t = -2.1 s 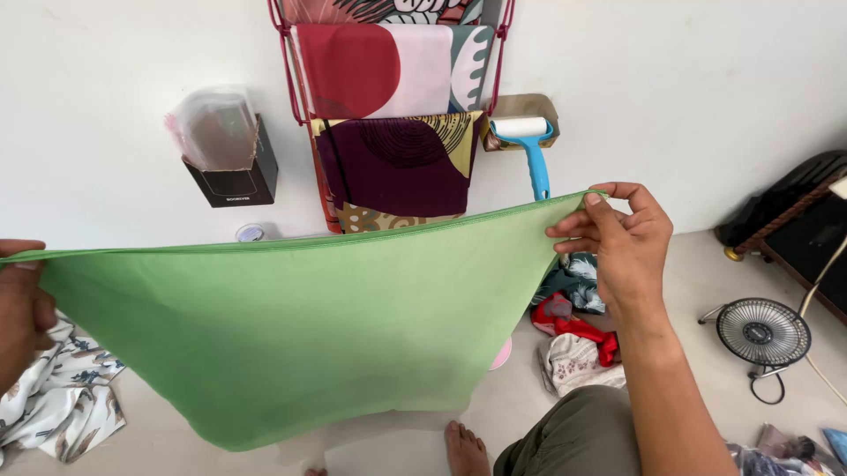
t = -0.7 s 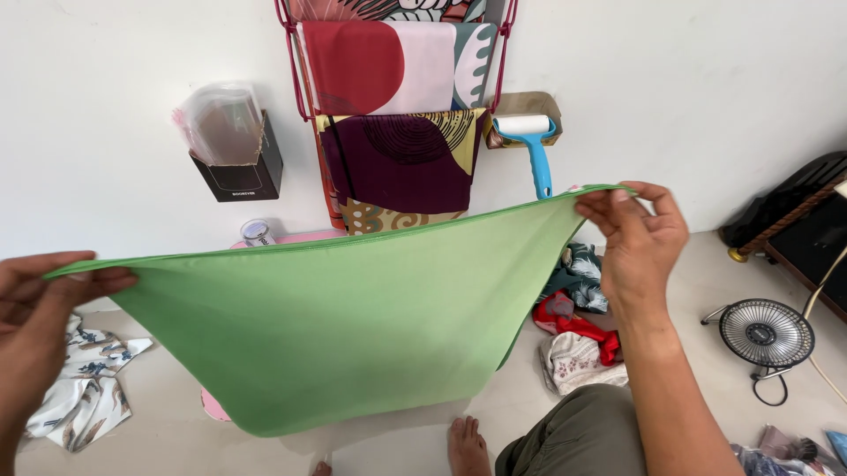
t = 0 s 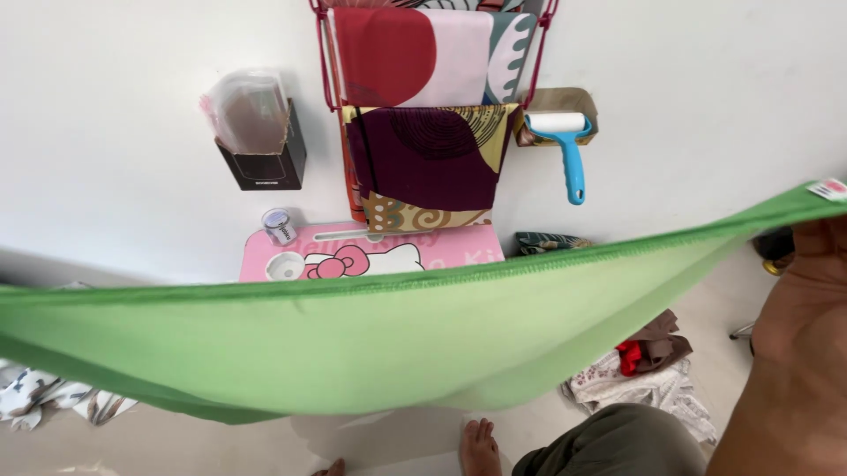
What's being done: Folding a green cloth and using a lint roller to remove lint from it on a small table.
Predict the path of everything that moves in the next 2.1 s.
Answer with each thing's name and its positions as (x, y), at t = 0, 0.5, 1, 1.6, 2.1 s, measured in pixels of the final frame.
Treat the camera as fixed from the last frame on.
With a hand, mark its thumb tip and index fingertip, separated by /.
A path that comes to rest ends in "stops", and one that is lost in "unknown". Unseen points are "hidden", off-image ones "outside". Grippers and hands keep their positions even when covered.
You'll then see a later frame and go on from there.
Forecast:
green cloth: (384, 337) (381, 321) (387, 274) (375, 259) (380, 269)
left hand: (468, 427)/(475, 412) (203, 230)/(211, 221) (218, 204)/(224, 199) (62, 160)/(51, 149) (341, 466)/(337, 438)
right hand: outside (576, 192)/(582, 194) (561, 181)/(568, 182) (672, 141)/(683, 143) (824, 163)/(804, 185)

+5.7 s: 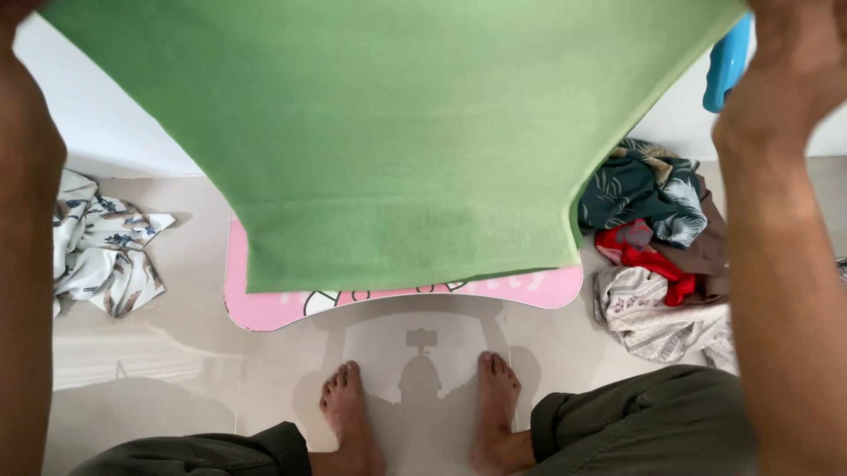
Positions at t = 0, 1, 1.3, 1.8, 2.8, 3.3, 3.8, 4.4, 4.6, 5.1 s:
green cloth: (404, 132) (401, 197) (406, 213) (405, 211) (406, 213) (405, 215) (405, 247) (393, 232) (382, 240) (381, 321)
left hand: (50, 39)/(64, 43) (216, 189)/(219, 183) (247, 275)/(254, 269) (230, 276)/(241, 269) (239, 299)/(243, 290) (286, 322)/(279, 286) (275, 317)/(274, 317) (222, 278)/(233, 265) (163, 247)/(176, 224) (127, 286)/(139, 265)

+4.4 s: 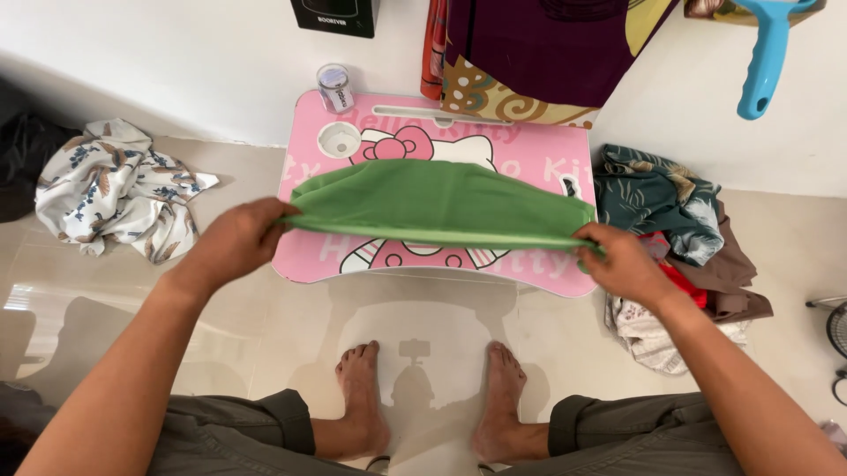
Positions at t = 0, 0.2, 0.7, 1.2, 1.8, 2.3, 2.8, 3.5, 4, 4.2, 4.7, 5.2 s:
green cloth: (439, 205) (437, 203) (431, 272) (450, 210) (442, 210) (442, 211) (441, 227) stops
left hand: (283, 227)/(293, 217) (250, 183)/(263, 165) (218, 211)/(229, 196) (295, 142)/(301, 139) (330, 154)/(327, 117) (318, 204)/(275, 181) (295, 240)/(273, 215) (314, 175)/(307, 170) (299, 149)/(298, 136) (298, 150)/(303, 144) (309, 159)/(313, 145) (306, 160)/(304, 134)
right hand: (579, 255)/(573, 241) (630, 210)/(621, 198) (647, 228)/(638, 217) (603, 171)/(600, 167) (562, 169)/(586, 141) (497, 257)/(495, 211) (519, 269)/(509, 227) (568, 190)/(563, 171) (568, 176)/(566, 174) (568, 179)/(569, 178) (566, 181)/(560, 163) (565, 183)/(562, 169)

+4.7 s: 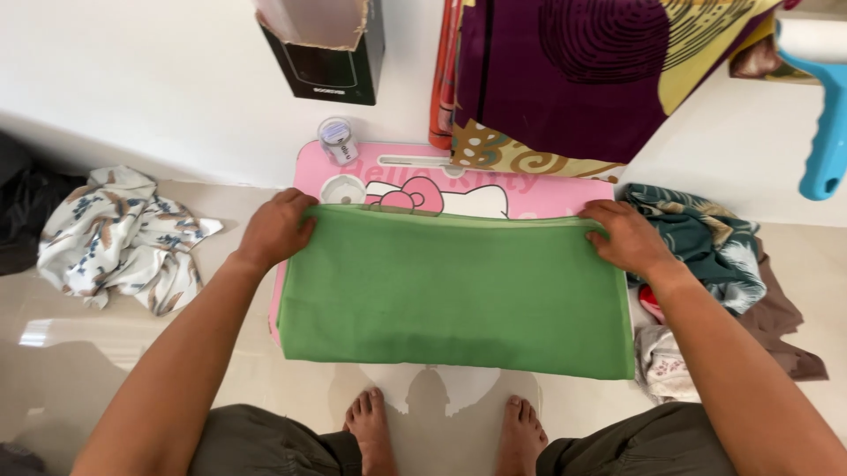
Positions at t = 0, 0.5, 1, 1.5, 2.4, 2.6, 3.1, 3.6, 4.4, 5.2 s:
green cloth: (457, 291) (456, 290) (453, 291) (439, 282) (438, 288) (439, 282) (446, 269) (444, 275) stops
left hand: (309, 218)/(314, 202) (306, 219)/(304, 190) (308, 215)/(303, 209) (190, 211)/(183, 202) (285, 205)/(276, 200) (301, 199)/(294, 195) (286, 195)/(274, 190) (284, 275)/(279, 276) (288, 274)/(288, 272) (282, 283)/(277, 288)
right hand: (589, 236)/(581, 215) (587, 237)/(583, 219) (593, 232)/(590, 224) (684, 247)/(685, 234) (601, 221)/(602, 212) (588, 207)/(587, 201) (577, 207)/(597, 178) (543, 261)/(549, 222) (550, 290)/(550, 250) (547, 288)/(543, 256)

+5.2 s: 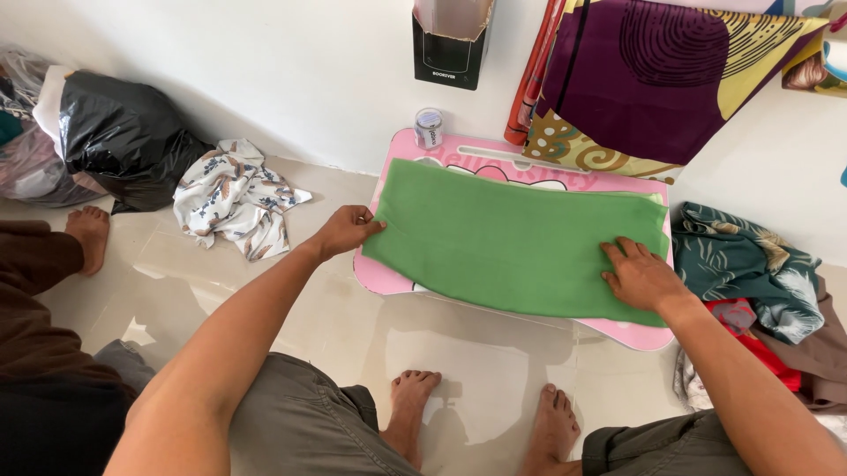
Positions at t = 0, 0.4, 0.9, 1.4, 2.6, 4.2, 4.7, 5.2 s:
blue lint roller: outside outside outside outside outside (837, 93) (702, 231) (429, 252)
left hand: (381, 226)/(375, 232) (369, 244)/(367, 235) (400, 222)/(395, 199) (442, 234)/(431, 200) (469, 246)/(462, 214) unknown
right hand: (605, 273)/(604, 247) (607, 274)/(605, 248) (611, 260)/(625, 232) (615, 264)/(646, 244) (551, 263)/(573, 237) (816, 119)/(843, 122) (726, 261)/(739, 249) (450, 264)/(448, 249)

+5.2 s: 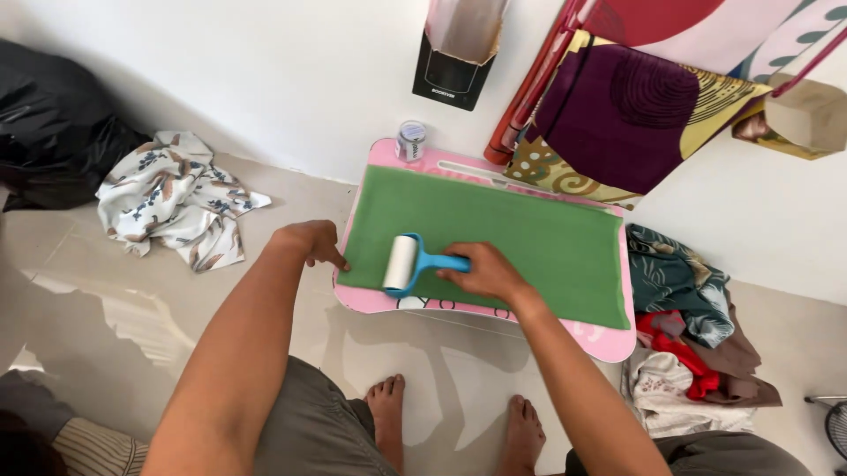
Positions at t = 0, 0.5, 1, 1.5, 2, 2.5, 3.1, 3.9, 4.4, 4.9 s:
blue lint roller: (421, 263) (467, 265) (600, 286) (409, 227) (605, 252) (405, 197) (632, 243) (465, 231) (589, 241) (414, 189)
left hand: (345, 271)/(329, 247) (342, 269)/(321, 252) (356, 248)/(337, 230) (356, 232)/(347, 231) (357, 224)/(351, 230) (363, 213)/(355, 222) (361, 209)/(351, 220) (356, 227)/(348, 233) (356, 222)/(349, 231) (353, 216)/(346, 228)
right hand: (444, 276)/(441, 261) (490, 275)/(486, 261) (624, 296)/(619, 286) (437, 235)/(432, 223) (627, 263)/(627, 252) (432, 210)/(429, 195) (650, 258)/(652, 247) (489, 242)/(484, 228) (608, 257)/(606, 243) (442, 203)/(435, 188)

